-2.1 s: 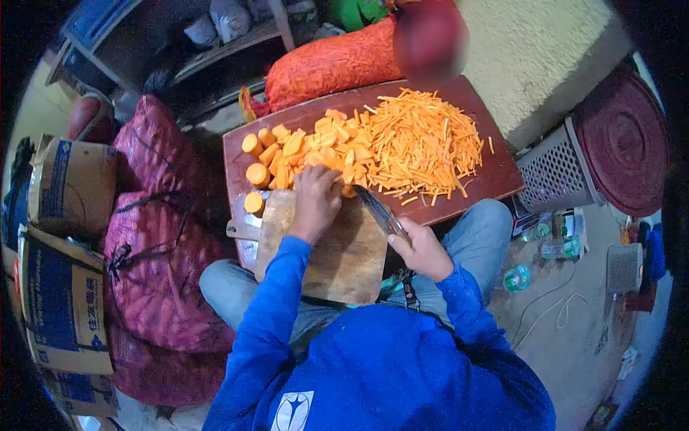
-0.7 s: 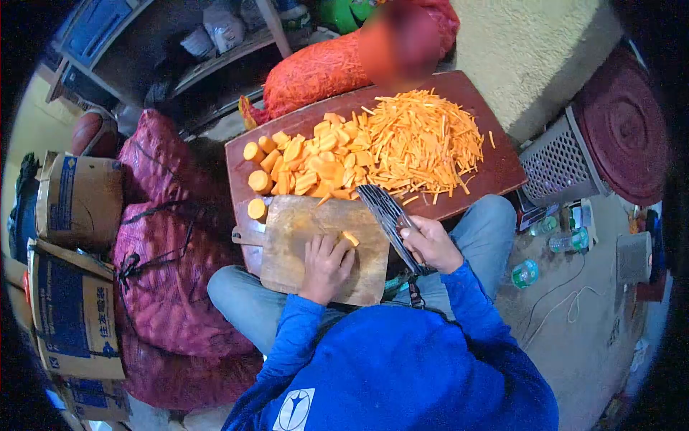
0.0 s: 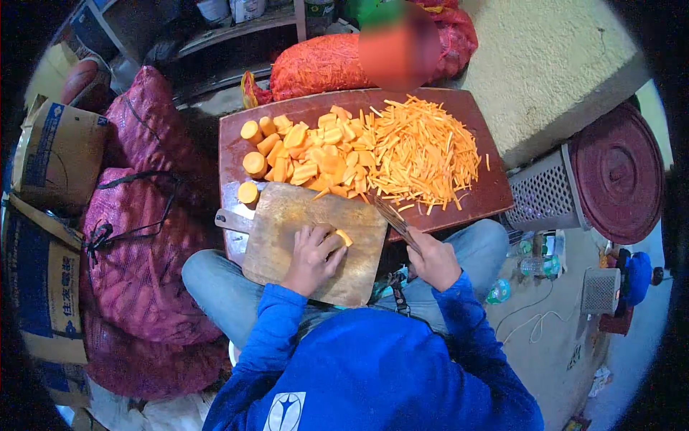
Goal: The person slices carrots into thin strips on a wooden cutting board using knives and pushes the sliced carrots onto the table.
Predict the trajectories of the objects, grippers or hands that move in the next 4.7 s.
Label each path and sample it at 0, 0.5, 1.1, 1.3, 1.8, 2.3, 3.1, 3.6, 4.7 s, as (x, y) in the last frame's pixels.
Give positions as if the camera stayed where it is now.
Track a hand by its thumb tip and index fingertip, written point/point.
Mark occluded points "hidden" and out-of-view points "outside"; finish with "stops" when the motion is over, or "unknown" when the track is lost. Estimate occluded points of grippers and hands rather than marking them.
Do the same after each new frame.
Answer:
kitchen knife: (394, 220) (408, 180) (450, 147) (461, 147) (406, 190) (434, 204) (417, 216) (373, 243) (336, 238)
left hand: (342, 251)/(339, 242) (341, 250)/(339, 243) (341, 250)/(339, 242) (341, 251)/(339, 242) (352, 231)/(346, 223) (423, 175)/(413, 157) (372, 188)/(368, 178) (338, 256)/(341, 238) (331, 261)/(337, 244)
right hand: (410, 249)/(412, 229) (423, 199)/(424, 185) (461, 149)/(456, 152) (479, 150)/(466, 148) (421, 222)/(424, 205) (437, 226)/(438, 218) (425, 239)/(428, 223) (383, 269)/(379, 246) (357, 271)/(355, 248)

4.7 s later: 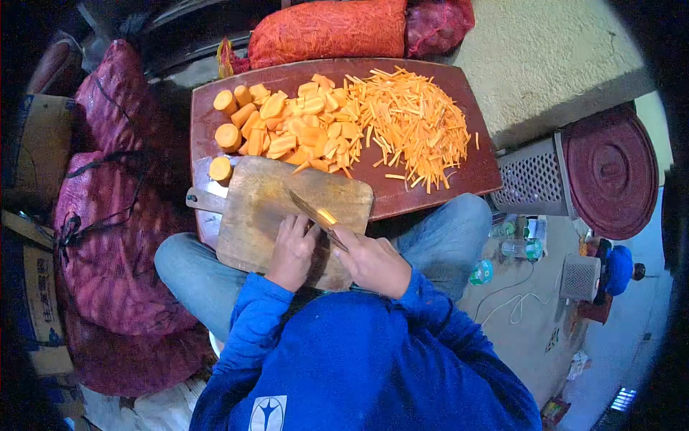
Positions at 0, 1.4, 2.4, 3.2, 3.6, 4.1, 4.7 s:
kitchen knife: (318, 219) (323, 242) (314, 237) (388, 181) (364, 134) (334, 119) (357, 160)
left hand: (311, 243)/(318, 224) (302, 246)/(304, 232) (301, 253)/(302, 234) (287, 223)/(283, 219) (299, 233)/(300, 227) (297, 233)/(298, 228) (304, 231)/(299, 225)
right hand: (341, 255)/(338, 229) (342, 273)/(338, 249) (333, 267)/(329, 243) (396, 209)/(397, 189) (377, 154)/(379, 144) (349, 129)/(357, 126) (375, 190)/(375, 175)

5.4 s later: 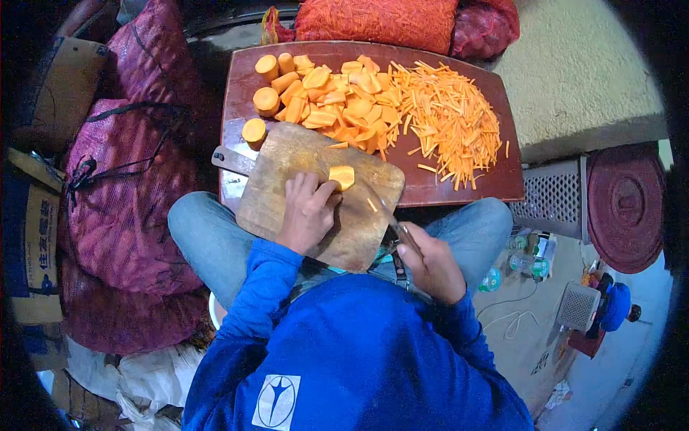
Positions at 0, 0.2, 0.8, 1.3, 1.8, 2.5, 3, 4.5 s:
kitchen knife: (386, 213) (386, 202) (360, 212) (350, 208) (348, 207) (332, 197) (331, 201) (331, 210)
carrot slice: (341, 177) (341, 177) (329, 191) (337, 190) (338, 191) (343, 188) (342, 192) (337, 196)
left hand: (331, 201)/(336, 187) (331, 200)/(336, 188) (332, 215)/(338, 198) (327, 210)/(335, 198) (328, 212)/(334, 198) (324, 212)/(330, 198) (320, 213)/(323, 202) (321, 214)/(318, 206)
right hand: (404, 247)/(399, 226) (395, 228)/(392, 211) (381, 248)/(379, 226) (367, 246)/(368, 220) (364, 247)/(365, 223) (352, 234)/(353, 211) (351, 239)/(349, 211) (347, 244)/(346, 223)

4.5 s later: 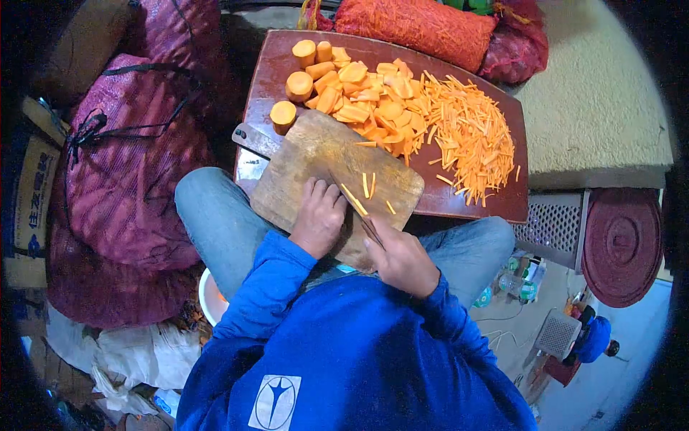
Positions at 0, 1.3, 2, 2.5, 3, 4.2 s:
kitchen knife: (355, 207) (383, 208) (442, 178) (476, 148) (468, 148) (378, 205)
carrot slice: (360, 194) (374, 183) hidden hidden hidden hidden
left hand: (341, 209)/(339, 201) (326, 185)/(324, 181) (333, 189)/(332, 183) (336, 187)/(335, 182) (401, 116)/(402, 105) (351, 215)/(360, 201)
right hand: (367, 243)/(368, 222) (402, 245)/(399, 225) (453, 203)/(450, 191) (487, 155)/(480, 151) (469, 162)/(465, 158) (392, 249)/(394, 219)

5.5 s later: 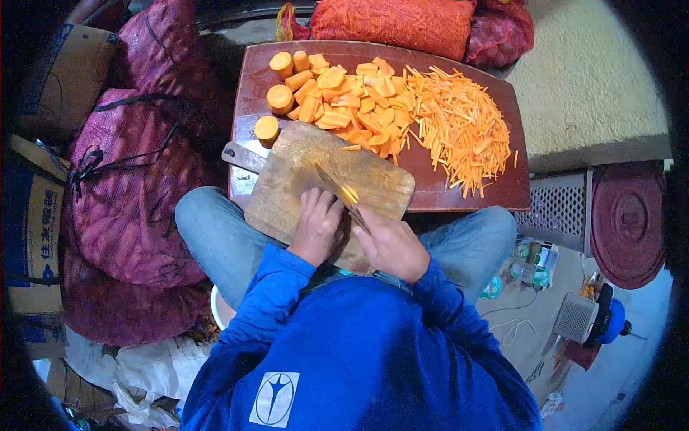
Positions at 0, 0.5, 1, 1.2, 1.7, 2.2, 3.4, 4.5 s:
kitchen knife: (342, 198) (347, 206) (346, 206) (346, 206) (350, 229) (456, 160) (440, 182) (370, 210)
left hand: (340, 219)/(342, 204) (336, 224)/(339, 204) (337, 224)/(338, 207) (337, 222)/(338, 207) (307, 194)/(306, 192) (336, 206)/(334, 204) (382, 99)/(383, 78) (350, 215)/(351, 199)
right hand: (360, 235)/(358, 213) (362, 236)/(360, 215) (362, 240)/(361, 220) (363, 238)/(361, 220) (368, 259)/(364, 237) (462, 193)/(466, 177) (441, 219)/(449, 196) (391, 245)/(387, 226)

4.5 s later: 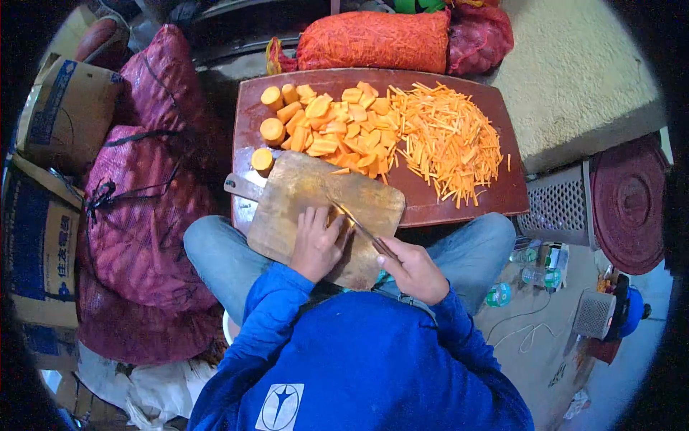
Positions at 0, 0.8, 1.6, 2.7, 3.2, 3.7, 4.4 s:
kitchen knife: (358, 227) (349, 226) (348, 229) (330, 220) (332, 224) (337, 236) (332, 230)
left hand: (343, 234)/(343, 219) (336, 239)/(339, 221) (331, 239)/(337, 223) (329, 239)/(333, 226) (327, 236)/(331, 222) stops
right hand: (381, 259)/(376, 242) (367, 268)/(365, 238) (364, 267)/(363, 238) (345, 250)/(345, 225) (348, 257)/(346, 228) (356, 269)/(352, 242) (346, 259)/(344, 230)

